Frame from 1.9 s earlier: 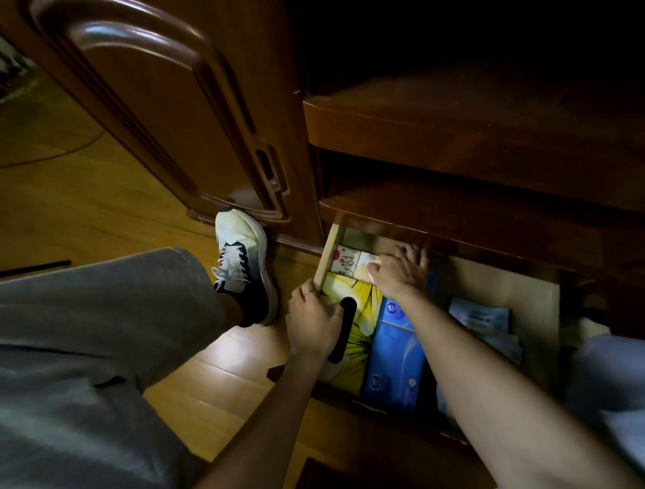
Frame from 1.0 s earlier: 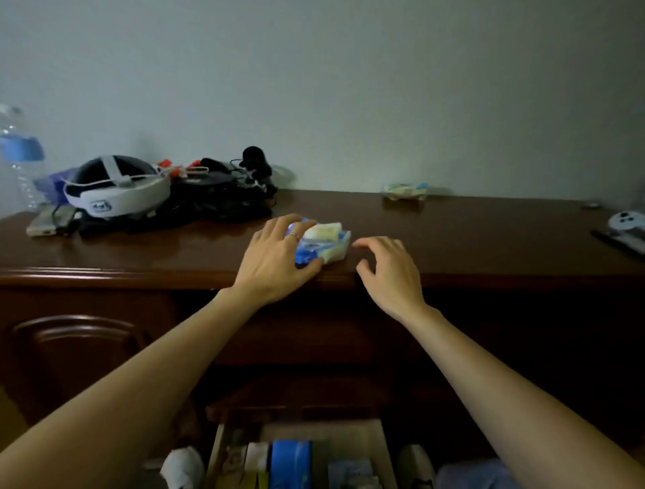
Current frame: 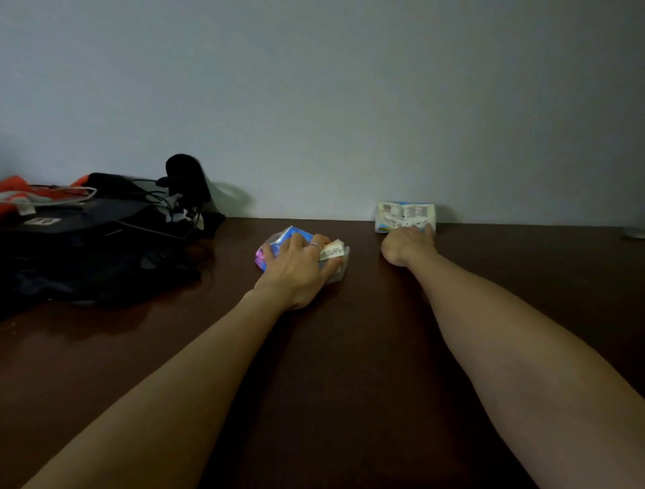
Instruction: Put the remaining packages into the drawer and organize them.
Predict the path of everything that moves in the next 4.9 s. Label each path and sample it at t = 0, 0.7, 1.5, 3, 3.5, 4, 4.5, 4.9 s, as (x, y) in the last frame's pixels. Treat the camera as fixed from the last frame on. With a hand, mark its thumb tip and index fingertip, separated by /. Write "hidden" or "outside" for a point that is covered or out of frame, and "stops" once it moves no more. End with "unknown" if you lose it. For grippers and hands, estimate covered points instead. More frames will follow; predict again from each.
blue and pink plastic wipes package: (297, 252) hidden outside outside outside outside outside outside
cream soft wipes package: (405, 217) hidden outside outside outside outside outside outside
small pale pocket tissue pack: (332, 250) outside outside outside stops
left hand: (334, 255)/(326, 239) outside outside outside outside outside outside outside
right hand: (391, 245)/(397, 242) outside outside outside outside outside outside outside

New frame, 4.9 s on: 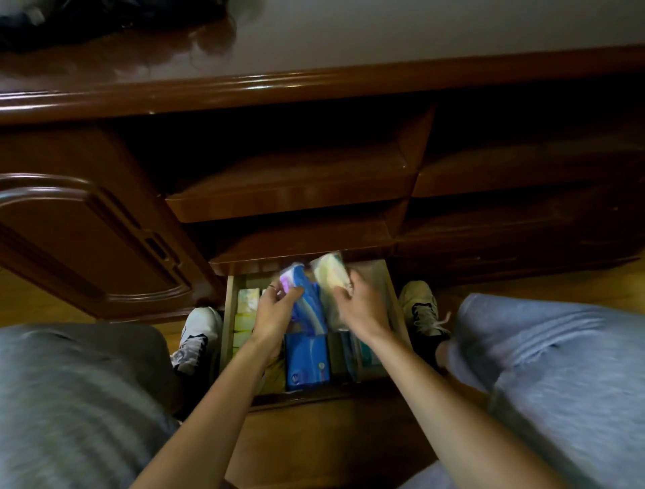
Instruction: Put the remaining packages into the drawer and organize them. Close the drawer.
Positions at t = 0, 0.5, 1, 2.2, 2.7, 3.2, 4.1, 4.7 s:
blue and pink plastic wipes package: (302, 297) (313, 307) (318, 328) (306, 304) (350, 275) stops
cream soft wipes package: (334, 282) (343, 293) (348, 310) (345, 271) hidden hidden hidden hidden
left hand: (301, 286)/(297, 281) (299, 295)/(313, 290) (315, 324)/(309, 321) (300, 302)/(292, 299) (289, 312)/(281, 306) (302, 322)/(297, 300) (291, 347)/(283, 314) (261, 397)/(268, 385)
right hand: (338, 283)/(339, 278) (326, 305)/(334, 290) (332, 323)/(339, 312) (309, 293)/(311, 297) (347, 278)/(345, 281) (332, 289)/(343, 270) (314, 302)/(319, 276) (368, 389)/(361, 377)

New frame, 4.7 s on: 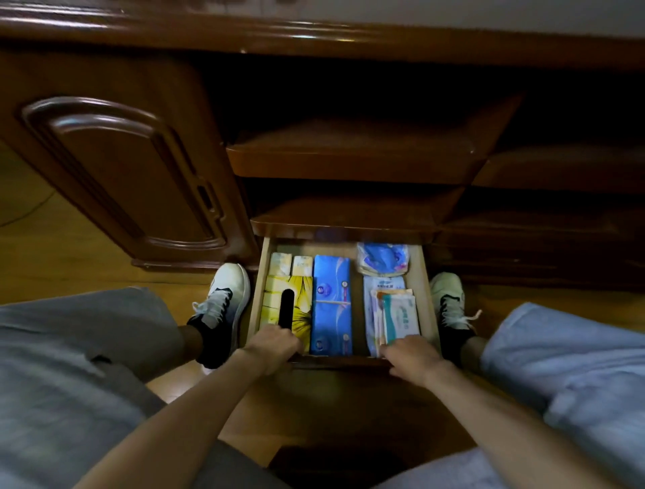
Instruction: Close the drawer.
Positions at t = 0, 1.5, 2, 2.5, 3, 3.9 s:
wooden drawer: (345, 305) (342, 276) (343, 258) (343, 252) (341, 243) (341, 240)
left hand: (290, 357)/(296, 347) (288, 299)/(252, 310) (289, 279)/(267, 274) (302, 273)/(260, 266) (308, 258)/(272, 244) (285, 225)/(288, 234)
right hand: (394, 368)/(386, 355) (399, 310)/(417, 321) (394, 270)/(414, 280) (375, 264)/(424, 269) (371, 246)/(414, 248) (386, 233)/(395, 241)

